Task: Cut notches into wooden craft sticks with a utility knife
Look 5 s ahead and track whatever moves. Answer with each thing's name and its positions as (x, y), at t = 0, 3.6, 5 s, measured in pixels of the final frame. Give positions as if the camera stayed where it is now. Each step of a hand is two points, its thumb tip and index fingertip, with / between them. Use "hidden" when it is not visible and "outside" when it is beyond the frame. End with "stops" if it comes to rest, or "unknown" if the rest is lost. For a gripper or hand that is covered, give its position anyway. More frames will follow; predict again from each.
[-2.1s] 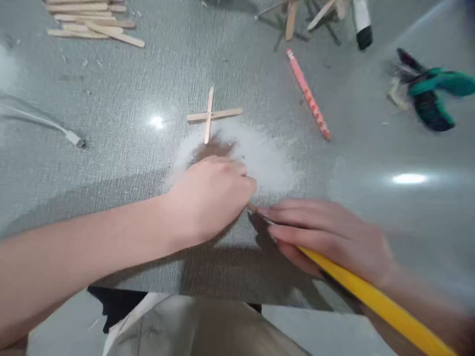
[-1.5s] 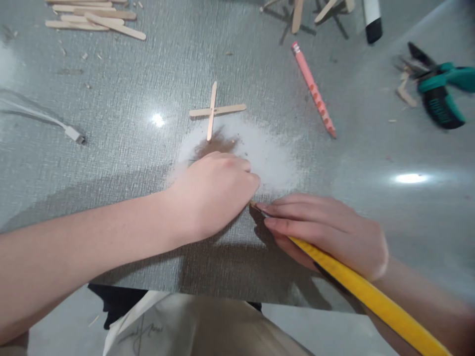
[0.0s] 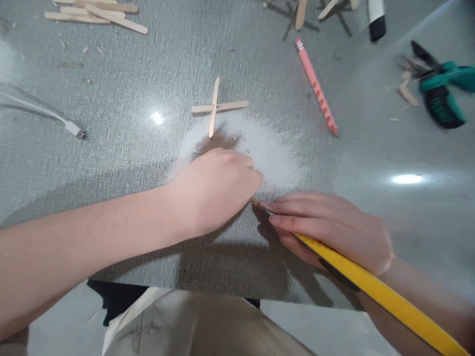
yellow utility knife: (360, 280) (445, 244) (388, 256)
wooden craft stick: (255, 202) (265, 200) (261, 198)
left hand: (235, 185)/(236, 198) (250, 195)/(255, 194) (246, 188)/(249, 209)
right hand: (278, 223)/(268, 226) (317, 208)/(320, 212) (292, 215)/(291, 225)

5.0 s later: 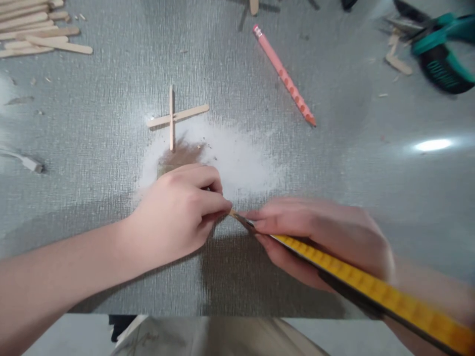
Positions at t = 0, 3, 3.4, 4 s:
yellow utility knife: (356, 282) hidden (334, 302) (322, 308)
left hand: (214, 204)/(222, 224) (202, 204)/(220, 216) (208, 205)/(226, 217) (212, 200)/(226, 219)

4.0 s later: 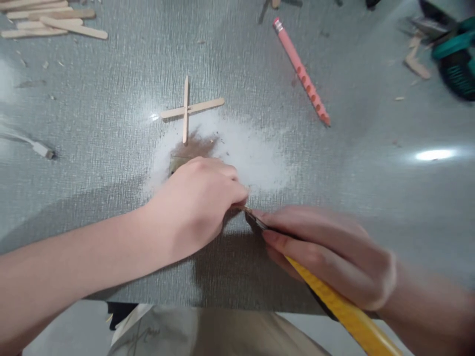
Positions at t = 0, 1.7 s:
left hand: (222, 194)/(235, 214) (233, 196)/(231, 206)
right hand: (272, 244)/(254, 240) (273, 233)/(267, 250)

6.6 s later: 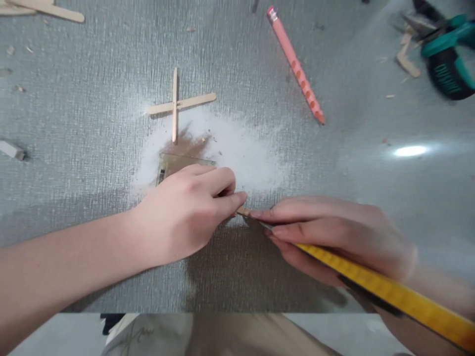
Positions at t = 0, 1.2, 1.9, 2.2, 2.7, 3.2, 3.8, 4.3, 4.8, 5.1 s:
yellow utility knife: hidden (436, 266) (401, 303) (373, 305) (330, 299) (317, 298) (301, 300) (289, 293) (303, 285) (289, 289)
wooden craft stick: (242, 211) (239, 215) (237, 210) (243, 208) (240, 203) (240, 199) (246, 202) stops
left hand: (223, 202)/(228, 213) (232, 248)/(234, 237) (233, 243)/(235, 226) (240, 233)/(239, 226) (225, 229)/(225, 223) (229, 234)/(233, 219) (235, 225)/(237, 215) (234, 219)/(240, 209) (239, 223)/(240, 215) (238, 221)/(241, 212)

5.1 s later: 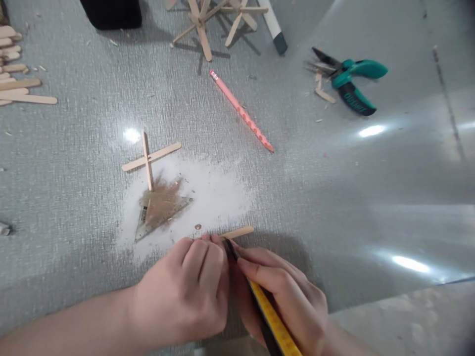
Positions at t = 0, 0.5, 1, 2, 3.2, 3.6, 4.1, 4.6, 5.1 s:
yellow utility knife: (269, 316) (264, 321) (294, 328) hidden hidden hidden hidden hidden hidden
wooden craft stick: (227, 235) (228, 238) (228, 234) (245, 253) (201, 236) (206, 237) (203, 239) (205, 240) (205, 228)
left hand: (220, 256)/(222, 245) (219, 256)/(222, 246) (219, 250)/(219, 245) (205, 257)/(230, 260) (177, 223)/(185, 231) (176, 222)/(198, 224) (177, 241)/(199, 226) (202, 245)/(207, 241) (200, 235)/(201, 228)
right hand: (244, 272)/(237, 266) (242, 278)/(234, 274) (250, 268)/(249, 264) (334, 262)/(315, 251) (233, 230)/(229, 242) (242, 235)/(239, 247) (246, 244)/(232, 272) (236, 246)/(209, 274) (256, 194)/(262, 189)

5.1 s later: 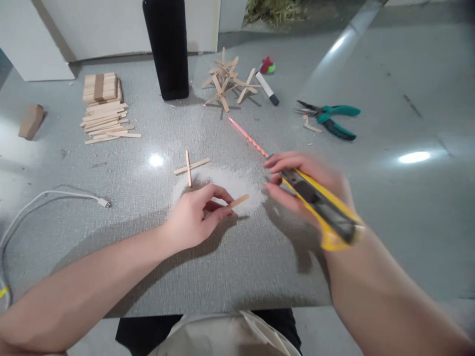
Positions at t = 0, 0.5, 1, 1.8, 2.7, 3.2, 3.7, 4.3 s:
yellow utility knife: (319, 203) (321, 178) (316, 175) (308, 169) stops
wooden craft stick: (232, 205) (202, 183) (204, 177) (168, 145) (173, 159) (201, 188) (223, 214) (222, 220)
notched wooden craft stick: (189, 168) (189, 168) (189, 168) (184, 167) (193, 161) (268, 136) (272, 209) (266, 205)
notched wooden craft stick: (193, 166) (193, 166) (193, 166) (187, 169) (204, 160) (208, 151) stops
left hand: (228, 209)/(229, 205) (203, 183)/(195, 160) (204, 184)/(201, 167) (175, 150)/(157, 128) (203, 174)/(182, 148) (204, 167)/(213, 176) (221, 201)/(214, 201) (218, 208)/(228, 210)
right hand: (265, 184)/(268, 179) (321, 161)/(315, 162) unknown

